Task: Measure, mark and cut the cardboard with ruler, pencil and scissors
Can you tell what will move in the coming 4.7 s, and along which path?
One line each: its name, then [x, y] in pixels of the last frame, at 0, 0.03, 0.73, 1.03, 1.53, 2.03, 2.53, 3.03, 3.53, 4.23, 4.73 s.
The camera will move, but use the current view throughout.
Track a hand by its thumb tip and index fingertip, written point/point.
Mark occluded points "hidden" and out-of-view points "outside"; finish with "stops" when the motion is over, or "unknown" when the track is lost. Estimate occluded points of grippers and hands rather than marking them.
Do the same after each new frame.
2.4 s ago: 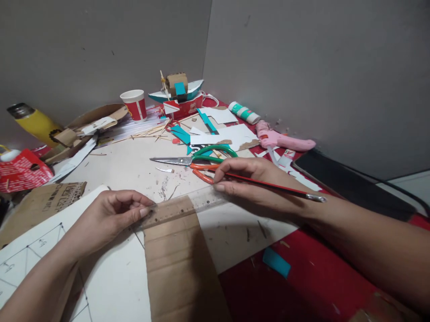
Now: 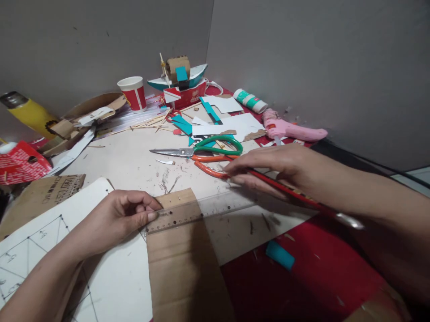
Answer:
clear plastic ruler: [200, 208] [200, 208] [195, 211] [193, 211] [192, 208] [191, 208] [190, 207] [189, 207] [191, 206] [167, 179] [175, 169]
red and black pencil: hidden hidden [246, 234] [243, 240] [241, 238] [240, 238] [240, 235] [241, 230] [249, 226] [233, 192] [282, 183]
left hand: [164, 217]/[162, 219] [164, 217]/[161, 219] [160, 215]/[160, 221] [159, 215]/[159, 221] [159, 213]/[158, 221] [160, 214]/[159, 221] [160, 211]/[159, 219] [160, 213]/[158, 220] [160, 212]/[158, 220] [144, 192]/[146, 180] [151, 194]/[150, 189]

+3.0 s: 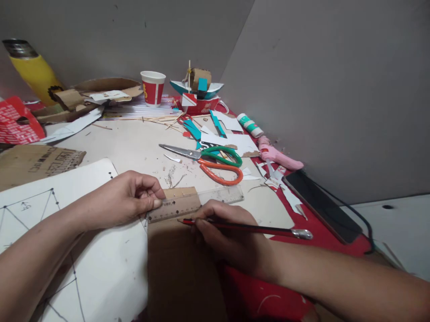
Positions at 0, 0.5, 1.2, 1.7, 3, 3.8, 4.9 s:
clear plastic ruler: [196, 201] [197, 201] [178, 171] [187, 163] [203, 179] [196, 182] [200, 184]
red and black pencil: [245, 227] [256, 222] [245, 191] [288, 190] [288, 187] [286, 184] [283, 183]
left hand: [167, 201]/[162, 210] [168, 201]/[161, 209] [156, 178]/[157, 168] [166, 181]/[159, 177] [198, 185]/[186, 186] [190, 184]/[184, 186] [192, 183]/[185, 186]
right hand: [195, 222]/[196, 232] [204, 214]/[202, 223] [206, 196]/[205, 196] [240, 169]/[225, 165] [239, 173]/[226, 183] [232, 172]/[225, 182] [231, 169]/[220, 179]

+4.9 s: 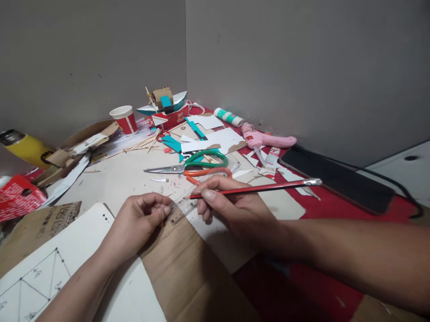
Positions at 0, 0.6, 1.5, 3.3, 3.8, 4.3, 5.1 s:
clear plastic ruler: [187, 204] [190, 193] [163, 192] [171, 153] [166, 183] [155, 227] [132, 241]
red and black pencil: [251, 189] [279, 189] [275, 212] [292, 201] [238, 209] [238, 214] [241, 216]
left hand: [177, 207]/[175, 209] [172, 203]/[169, 202] [85, 162]/[100, 161] [165, 204]/[158, 201] [157, 226]/[160, 204] [163, 229]/[144, 240] [155, 224]/[156, 215]
right hand: [198, 190]/[197, 198] [217, 175]/[200, 184] [211, 186]/[197, 195] [199, 196]/[203, 195] [201, 195]/[190, 204] [191, 201]/[189, 204] [194, 201]/[193, 208]

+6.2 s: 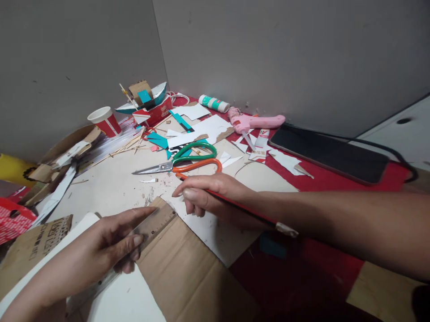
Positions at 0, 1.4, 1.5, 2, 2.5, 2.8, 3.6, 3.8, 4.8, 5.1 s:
clear plastic ruler: [126, 252] [122, 263] [122, 265] [125, 265] [125, 266] [125, 266] [126, 266] [127, 266] [126, 265] [100, 252]
red and black pencil: [239, 208] [231, 218] [228, 218] [225, 227] [225, 230] [225, 231] [225, 230] [225, 232] [222, 222] [228, 221]
left hand: [143, 235]/[153, 209] [148, 236]/[155, 212] [147, 237]/[153, 212] [146, 239]/[153, 211] [147, 239]/[159, 211] [146, 239]/[159, 210] [146, 239]/[158, 209] [145, 241]/[157, 208] [146, 240]/[157, 210] [128, 222]/[139, 193]
right hand: [180, 193]/[180, 208] [177, 224]/[164, 232] [177, 229]/[167, 228] [179, 236]/[175, 241] [179, 236]/[174, 242] [180, 237]/[175, 243] [181, 237]/[178, 244] [179, 238]/[175, 244] [180, 233]/[175, 240] [177, 232]/[169, 231]

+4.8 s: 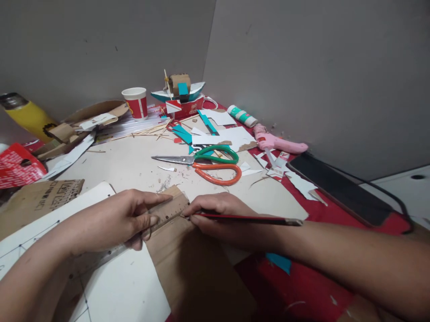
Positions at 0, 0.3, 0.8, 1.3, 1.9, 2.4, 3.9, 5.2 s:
clear plastic ruler: [134, 236] [122, 214] [83, 273] [81, 256] [83, 265] [80, 272] [79, 272] [89, 268]
red and black pencil: [242, 218] [252, 218] [256, 217] [256, 208] [258, 210] [262, 212] [233, 213] [211, 224]
left hand: [159, 218]/[171, 195] [158, 193]/[162, 173] [114, 246]/[118, 218] [119, 242]/[125, 223] [125, 241]/[132, 224] stops
right hand: [195, 220]/[188, 225] [196, 216]/[188, 214] [202, 223]/[188, 217] [203, 218]/[191, 216] [200, 219]/[187, 219] [198, 220]/[188, 221] [179, 238]/[175, 238] [173, 233]/[169, 241]

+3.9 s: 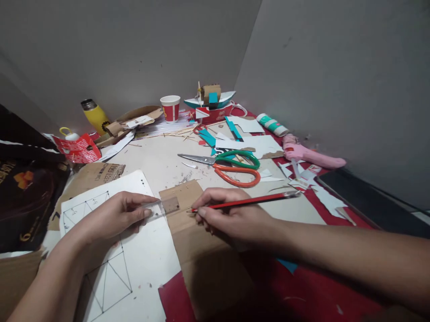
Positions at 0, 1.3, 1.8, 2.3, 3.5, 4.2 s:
clear plastic ruler: [124, 223] [129, 224] [128, 224] [130, 224] [136, 204] [196, 161]
red and black pencil: [245, 202] [224, 211] [224, 210] [226, 210] [257, 192] [256, 185]
left hand: [154, 212]/[160, 204] [153, 212]/[158, 205] [154, 213]/[158, 206] [154, 212]/[160, 206] [139, 169]/[129, 173] [181, 138]/[175, 135]
right hand: [197, 213]/[193, 214] [192, 212]/[187, 218] [191, 211]/[186, 217] [192, 211]/[187, 217] [205, 173]/[197, 177] [208, 170]/[195, 152]

